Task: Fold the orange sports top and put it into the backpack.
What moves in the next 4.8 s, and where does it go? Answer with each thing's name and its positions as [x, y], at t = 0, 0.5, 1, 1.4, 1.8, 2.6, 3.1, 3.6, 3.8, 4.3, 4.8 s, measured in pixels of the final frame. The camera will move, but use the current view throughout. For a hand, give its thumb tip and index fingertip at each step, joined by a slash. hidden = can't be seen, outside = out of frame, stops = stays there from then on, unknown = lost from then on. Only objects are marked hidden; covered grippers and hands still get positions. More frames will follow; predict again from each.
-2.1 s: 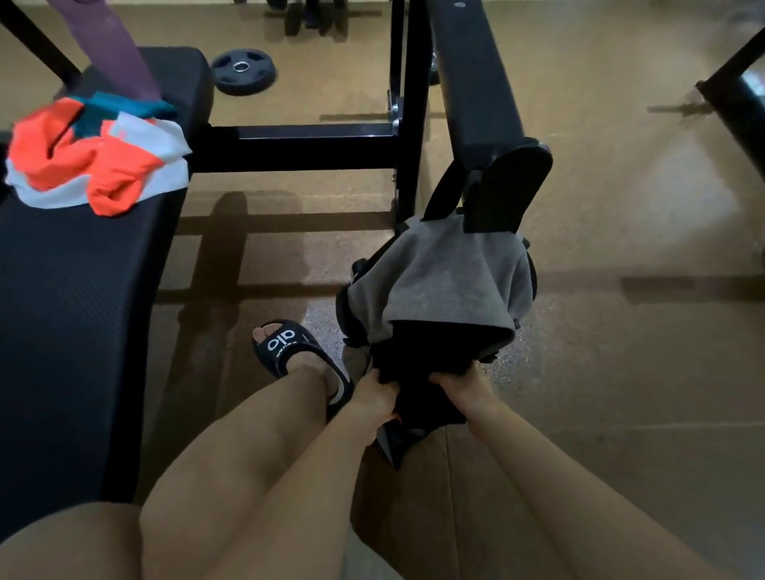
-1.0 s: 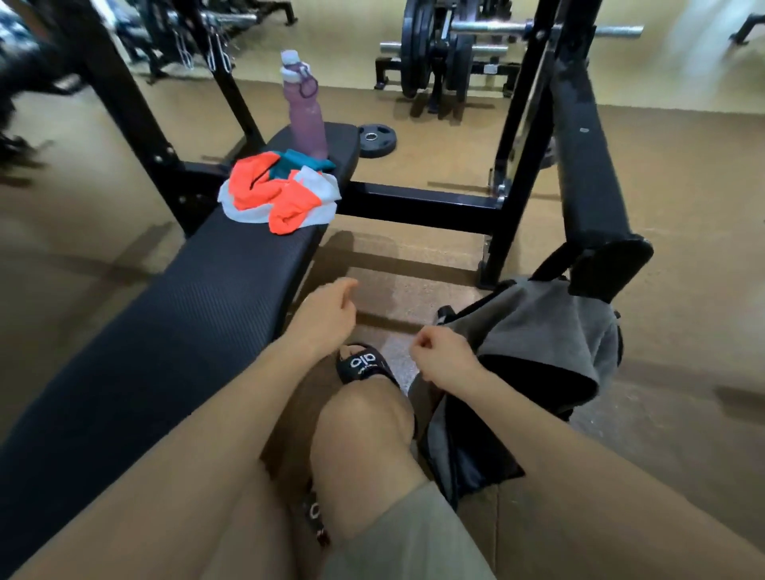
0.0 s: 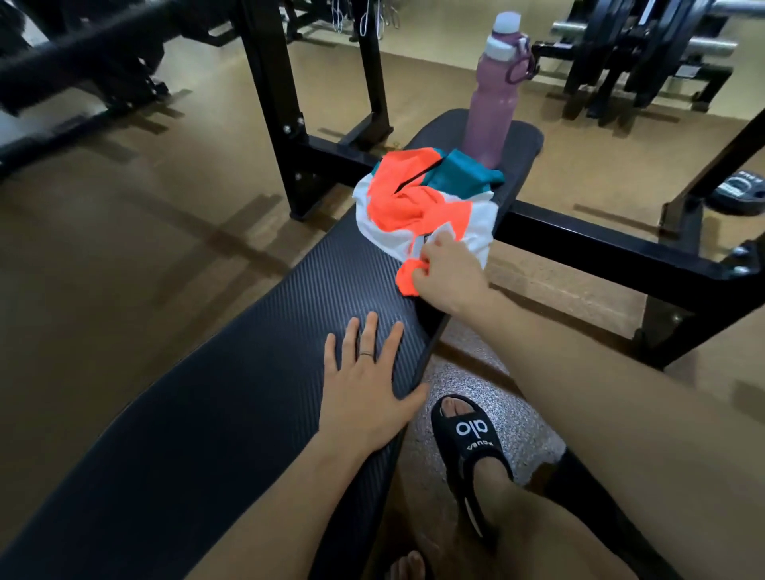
orange, teal and white sports top: [424, 213] [382, 323] [318, 525] [283, 564] [298, 480] [244, 504] [203, 520] [207, 522] [218, 519] [190, 548] [219, 522]
left hand: [427, 379]/[398, 317] [310, 533]/[314, 476] outside outside outside/[146, 560] outside outside outside outside outside outside
right hand: [417, 265]/[429, 268] [300, 509]/[325, 518] outside outside outside outside outside outside outside outside outside

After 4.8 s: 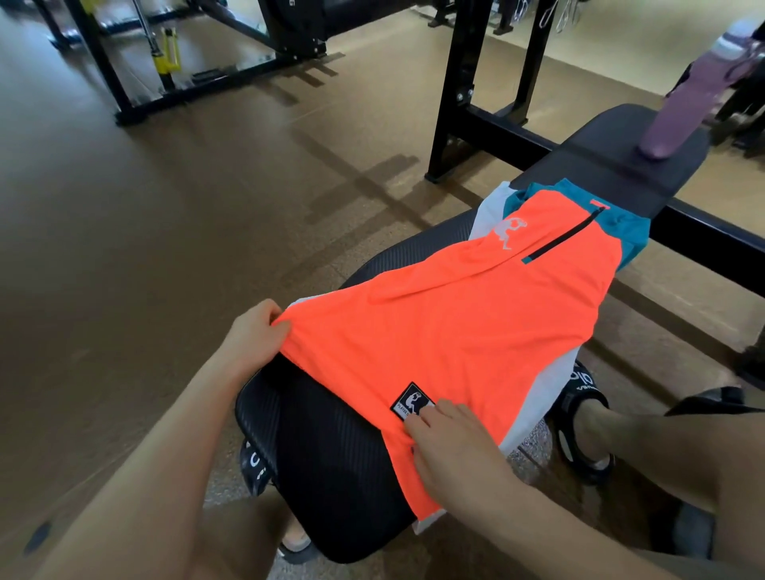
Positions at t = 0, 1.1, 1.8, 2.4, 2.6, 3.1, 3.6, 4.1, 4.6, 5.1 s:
orange, teal and white sports top: [472, 325] [443, 350] [446, 335] [444, 320] [439, 330] [442, 338] [445, 332] [439, 341] [427, 352] [472, 334]
left hand: [278, 323]/[281, 327] [379, 317]/[366, 282] [369, 315]/[343, 271] [309, 317]/[266, 305] [273, 345]/[260, 377] [283, 340]/[265, 344] [272, 348]/[269, 347] [220, 365]/[226, 360] [237, 358]/[234, 329] [467, 223]/[466, 203]
right hand: [423, 456]/[420, 451] [470, 222]/[467, 208] [431, 198]/[429, 194] [336, 424]/[341, 399] [310, 529]/[307, 477] [363, 429]/[352, 417] [364, 449]/[354, 411] outside/[331, 539] [361, 534]/[350, 490] [551, 267]/[549, 237]

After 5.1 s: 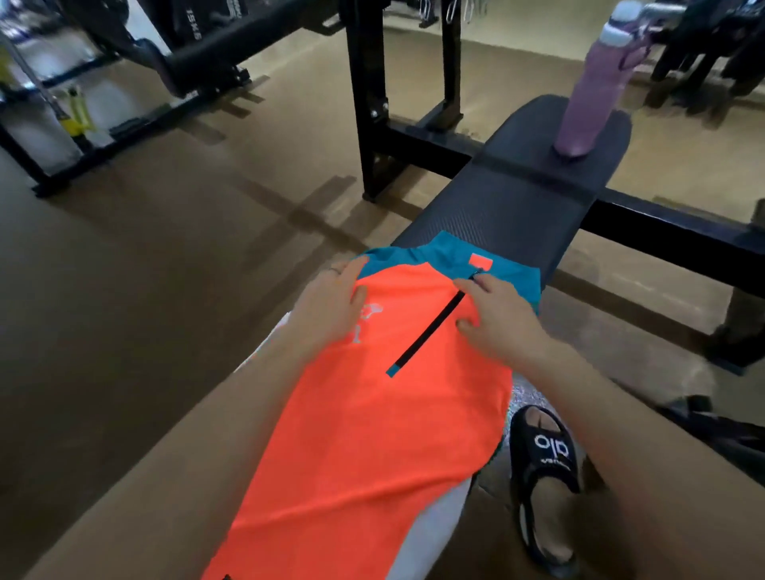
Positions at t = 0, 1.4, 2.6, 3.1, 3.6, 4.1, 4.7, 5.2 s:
orange, teal and white sports top: [382, 419] [379, 401] [366, 423] [356, 452] [355, 444] [353, 447] [371, 469] [364, 452]
left hand: [358, 288]/[359, 260] [395, 251]/[390, 220] [466, 529]/[460, 487] outside outside/[455, 573] [434, 522]/[450, 449] [641, 496]/[561, 437] [496, 408]/[505, 416]
right hand: [461, 322]/[456, 284] [506, 297]/[512, 251] [516, 332]/[525, 330] [546, 304]/[548, 313] [526, 382]/[517, 364] [583, 427]/[566, 414] [534, 412]/[520, 399] [497, 355]/[492, 351]

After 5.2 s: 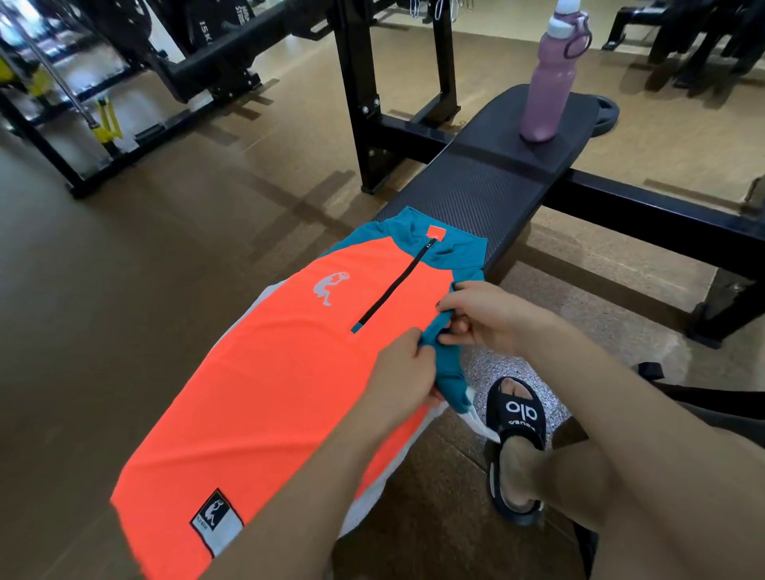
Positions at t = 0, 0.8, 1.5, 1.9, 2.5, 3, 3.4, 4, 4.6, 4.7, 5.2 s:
orange, teal and white sports top: [317, 383] [326, 375] [315, 383] [311, 379] [342, 356] [353, 329] [351, 332] [335, 346] [339, 343] [344, 341] [342, 331]
left hand: [426, 349]/[432, 355] [358, 339]/[338, 335] [386, 405]/[365, 385] [370, 373]/[343, 338] [347, 256]/[348, 231] [349, 237]/[349, 239] [334, 233]/[333, 238] [268, 224]/[257, 220] [346, 240]/[367, 216] [366, 237]/[382, 217] [357, 228]/[356, 214]
right hand: [434, 309]/[430, 306] [449, 312]/[464, 290] [441, 392]/[450, 374] [455, 330]/[458, 318] [379, 291]/[382, 258] [373, 273]/[377, 236] [383, 277]/[381, 240] [384, 275]/[386, 223] stops

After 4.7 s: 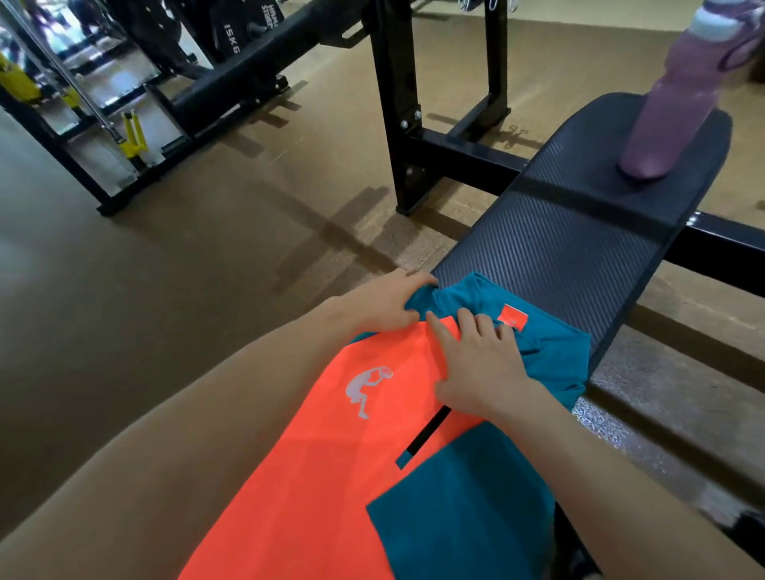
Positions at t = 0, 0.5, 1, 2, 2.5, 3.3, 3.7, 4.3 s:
orange, teal and white sports top: [382, 472] [380, 464] [375, 470] [380, 489] [380, 499] [370, 493] stops
left hand: [410, 316]/[430, 285] [399, 304]/[398, 289] [340, 309]/[341, 305] [328, 452]/[353, 415] [339, 455]/[353, 437] [290, 377]/[281, 371] [290, 361]/[282, 369] [295, 403]/[283, 387]
right hand: [438, 374]/[431, 304] [440, 374]/[433, 305] [439, 373]/[432, 306] [432, 365]/[406, 324] [393, 409]/[363, 396] [398, 435]/[398, 432] [376, 429]/[355, 429] [383, 415]/[367, 419]

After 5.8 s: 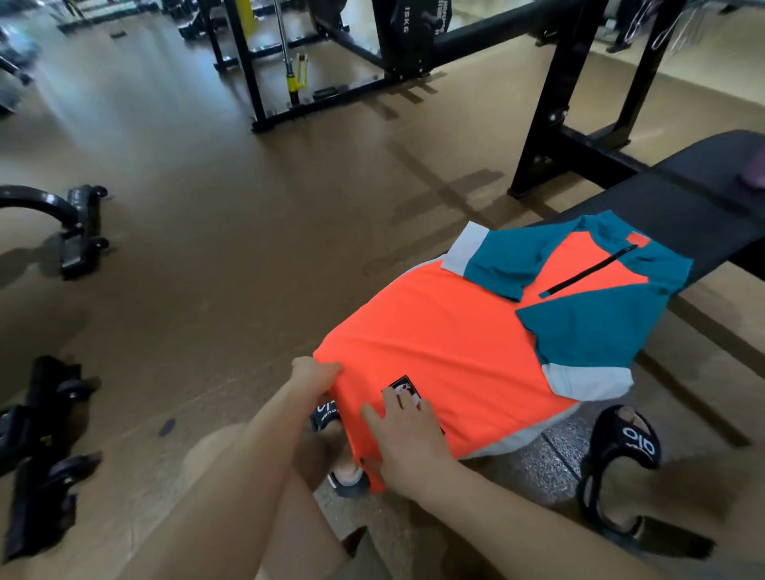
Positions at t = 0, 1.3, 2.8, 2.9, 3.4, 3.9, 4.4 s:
orange, teal and white sports top: [478, 335] [515, 323] [577, 283] [575, 286] [574, 287] [572, 286] [560, 286]
left hand: [342, 369]/[317, 371] [386, 271]/[381, 273] [571, 187]/[582, 181] [569, 193]/[573, 183] [513, 233]/[507, 227] [493, 200]/[497, 201] [498, 211]/[497, 196]
right hand: [382, 463]/[375, 422] [479, 357]/[497, 337] [690, 279]/[689, 275] [692, 275]/[693, 269] [664, 266]/[677, 267] [689, 262]/[689, 264] [677, 258]/[676, 259]

